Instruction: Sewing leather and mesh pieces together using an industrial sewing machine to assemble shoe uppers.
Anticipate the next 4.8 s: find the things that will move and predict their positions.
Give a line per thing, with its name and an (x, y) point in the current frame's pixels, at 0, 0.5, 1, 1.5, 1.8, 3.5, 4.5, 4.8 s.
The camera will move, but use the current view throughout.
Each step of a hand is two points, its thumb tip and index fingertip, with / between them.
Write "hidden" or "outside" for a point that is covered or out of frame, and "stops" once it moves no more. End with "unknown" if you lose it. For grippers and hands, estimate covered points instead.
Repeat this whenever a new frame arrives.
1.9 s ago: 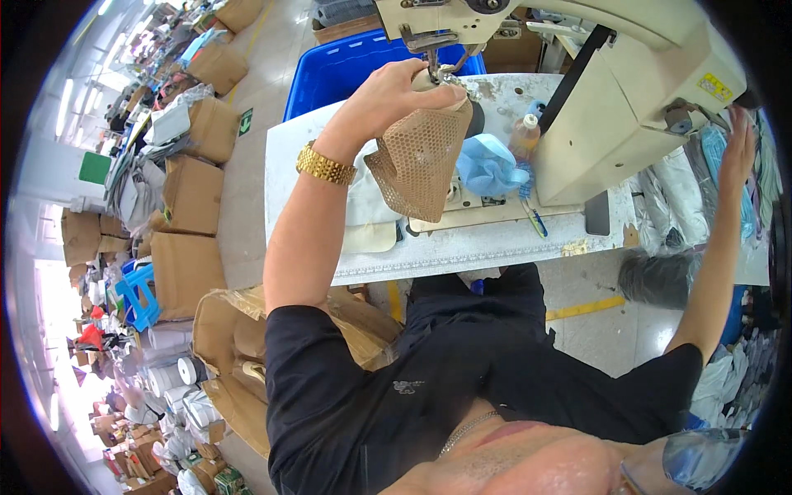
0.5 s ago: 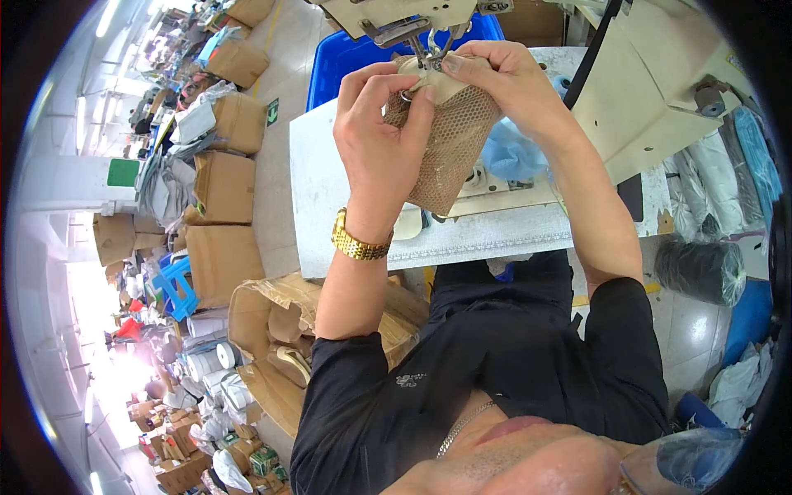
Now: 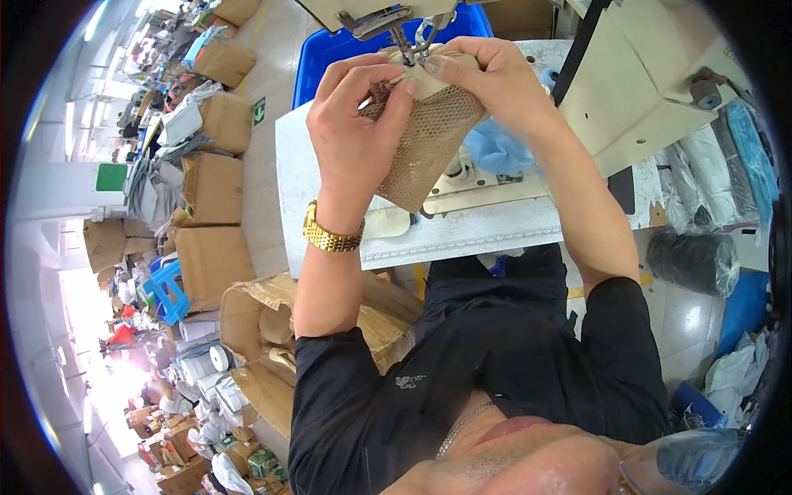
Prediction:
tan mesh pouch with cream leather trim: (428, 130) (411, 126) (398, 120) (393, 111) (390, 112) (401, 111) (404, 76) (405, 71)
left hand: (408, 84)/(395, 69) (400, 79)/(393, 61) (395, 71)/(394, 50) (385, 65)/(389, 45) (385, 70)/(378, 42) (408, 71)/(403, 45) (409, 79)/(397, 65) (411, 86)/(403, 63)
right hand: (430, 66)/(426, 71) (427, 69)/(423, 65) (424, 69)/(426, 66) (425, 76)/(427, 68) (421, 76)/(423, 68) (741, 129)/(735, 114) (405, 115)/(408, 123) (410, 110)/(409, 117)

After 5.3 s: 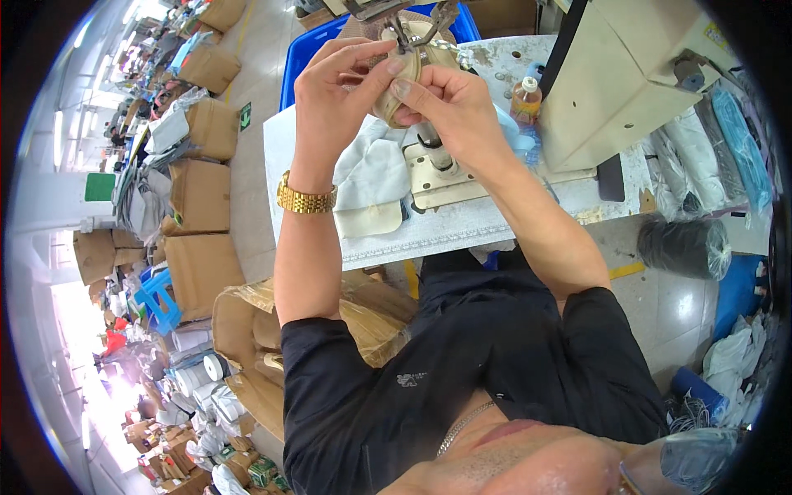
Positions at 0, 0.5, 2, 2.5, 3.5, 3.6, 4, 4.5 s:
tan mesh pouch with cream leather trim: (402, 68) (390, 76) (364, 105) (356, 122) (371, 118) (371, 119) (373, 118) (380, 123)
left hand: (396, 64)/(391, 43) (393, 61)/(383, 48) (392, 78)/(394, 55) (406, 101)/(401, 65) (412, 102)/(404, 58) (410, 97)/(399, 54) (413, 93)/(398, 46) (402, 78)/(390, 40)
right hand: (399, 86)/(400, 104) (396, 87)/(406, 103) (414, 88)/(408, 74) (421, 130)/(411, 86) (426, 103)/(412, 73) (426, 100)/(412, 70) (425, 94)/(412, 70) (419, 86)/(409, 74)

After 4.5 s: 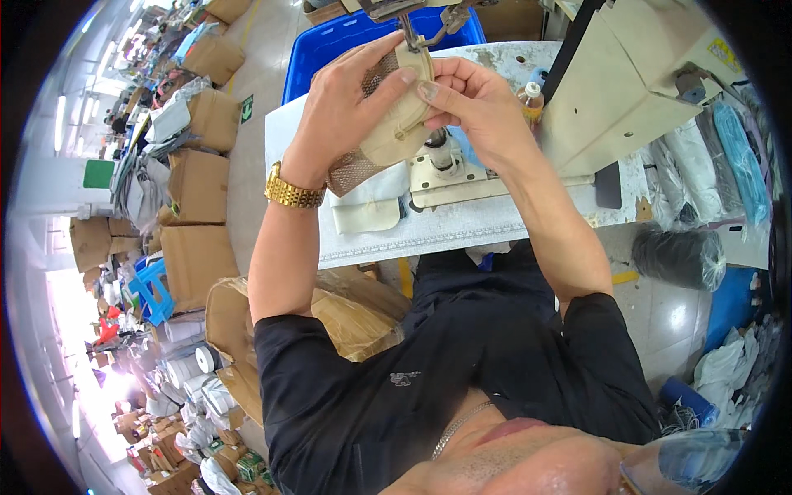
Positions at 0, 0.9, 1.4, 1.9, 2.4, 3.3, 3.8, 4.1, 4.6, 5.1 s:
tan mesh pouch with cream leather trim: (384, 121) (378, 119) (377, 116) (380, 124) (394, 129) (416, 138) (428, 142) (430, 138) (447, 117) (463, 102)
left hand: (408, 77)/(398, 39) (407, 66)/(400, 39) (407, 62)/(422, 32) (402, 51)/(421, 36) (397, 47)/(411, 37) (403, 62)/(401, 36) (404, 50)/(403, 31) (425, 45)/(415, 24) (418, 34)/(422, 24) (441, 22)/(442, 8)
right hand: (424, 86)/(415, 74) (413, 83)/(426, 54) (412, 78)/(429, 47) (416, 75)/(427, 47) (413, 68)/(424, 47) (424, 81)/(431, 49) (432, 68)/(434, 39) (438, 62)/(439, 36) (685, 58)/(672, 20) unknown

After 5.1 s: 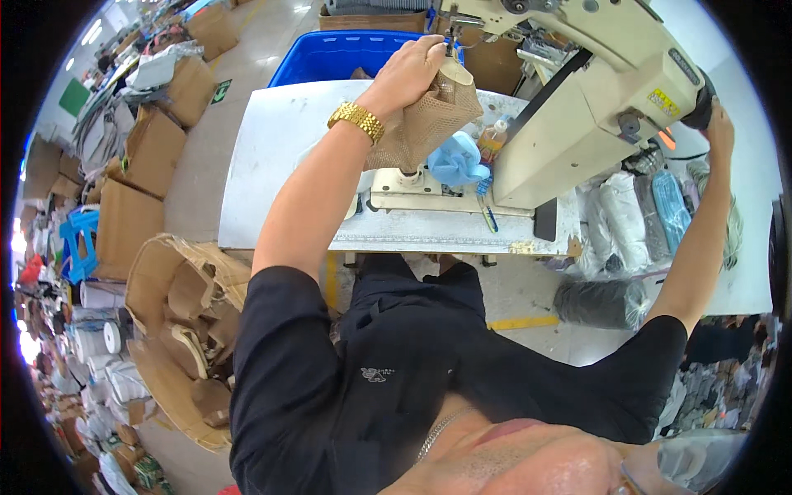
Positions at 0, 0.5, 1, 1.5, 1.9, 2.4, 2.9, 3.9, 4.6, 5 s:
tan mesh pouch with cream leather trim: (433, 114) (459, 98) (433, 171) (423, 189) (342, 138) (322, 95) (393, 61) (435, 249) (418, 238) (426, 240)
black sewing machine handwheel: (700, 104) (674, 80) (673, 77) (691, 92) (691, 92) (691, 92) (691, 92) hidden hidden hidden
left hand: (440, 47)/(440, 39) (420, 73)/(409, 65) (412, 155)/(409, 149) (402, 160)/(402, 131) (365, 85)/(363, 83) (366, 67)/(365, 61) (428, 36)/(428, 25) (405, 274)/(404, 271) (388, 238)/(399, 235) (403, 255)/(402, 244)
right hand: (707, 97)/(710, 101) (683, 52)/(682, 54) (674, 42)/(669, 36) (584, 98)/(580, 79) (429, 106)/(413, 73) (417, 85)/(409, 83) (462, 66)/(446, 65) (464, 240)/(451, 233) (466, 247)/(455, 229) (448, 257)/(446, 231)

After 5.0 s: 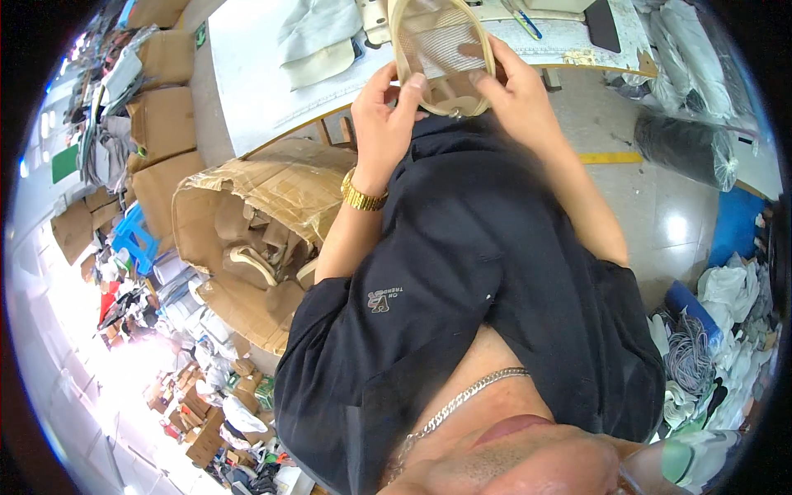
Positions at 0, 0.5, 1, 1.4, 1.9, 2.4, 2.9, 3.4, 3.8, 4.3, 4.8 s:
tan mesh pouch with cream leather trim: (442, 52) (405, 60) (290, 20) hidden hidden hidden hidden hidden hidden hidden hidden
left hand: (414, 75)/(415, 63) (457, 105)/(425, 76) (268, 35)/(264, 29) (409, 57)/(412, 46) (426, 124)/(426, 114) (449, 131)/(448, 118) (453, 133)/(451, 120) (453, 132)/(452, 120) (364, 128)/(361, 114) (304, 247)/(303, 249) (345, 266)/(337, 258)
right hand: (475, 67)/(468, 37) (480, 86)/(448, 72) (481, 93)/(464, 86) (521, 42)/(504, 47) (666, 117)/(629, 170) (662, 430)/(696, 432) (689, 444)/(716, 436) unknown

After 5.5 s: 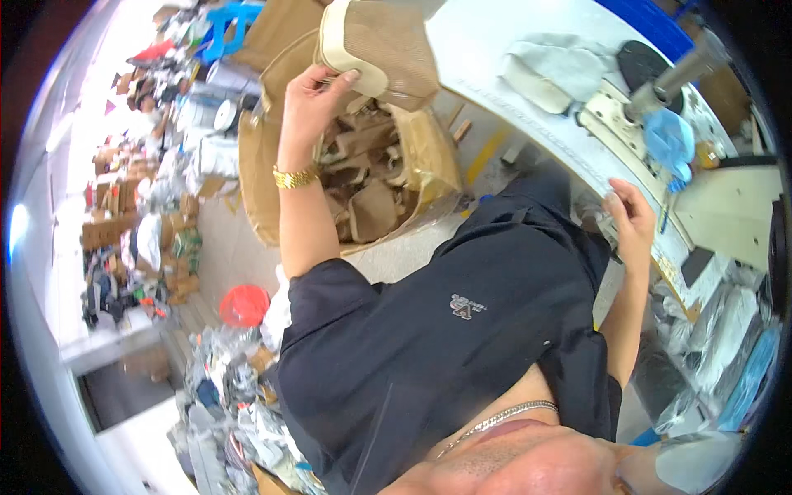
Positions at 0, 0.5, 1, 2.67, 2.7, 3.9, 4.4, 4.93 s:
tan mesh pouch with cream leather trim: (377, 52) (662, 202) (638, 233) (669, 279) (672, 283) (718, 84) hidden hidden
left hand: (353, 76)/(352, 74) (620, 157)/(615, 148) (610, 189)/(613, 186) (633, 191)/(643, 190) (630, 193)/(640, 192) (681, 54)/(672, 25) (695, 52)/(682, 20) (707, 44)/(690, 25)
right hand: (610, 197)/(609, 182) (653, 216)/(660, 209) (642, 217)/(636, 203) (680, 214)/(686, 199) (683, 205)/(687, 186) (709, 50)/(700, 45) unknown

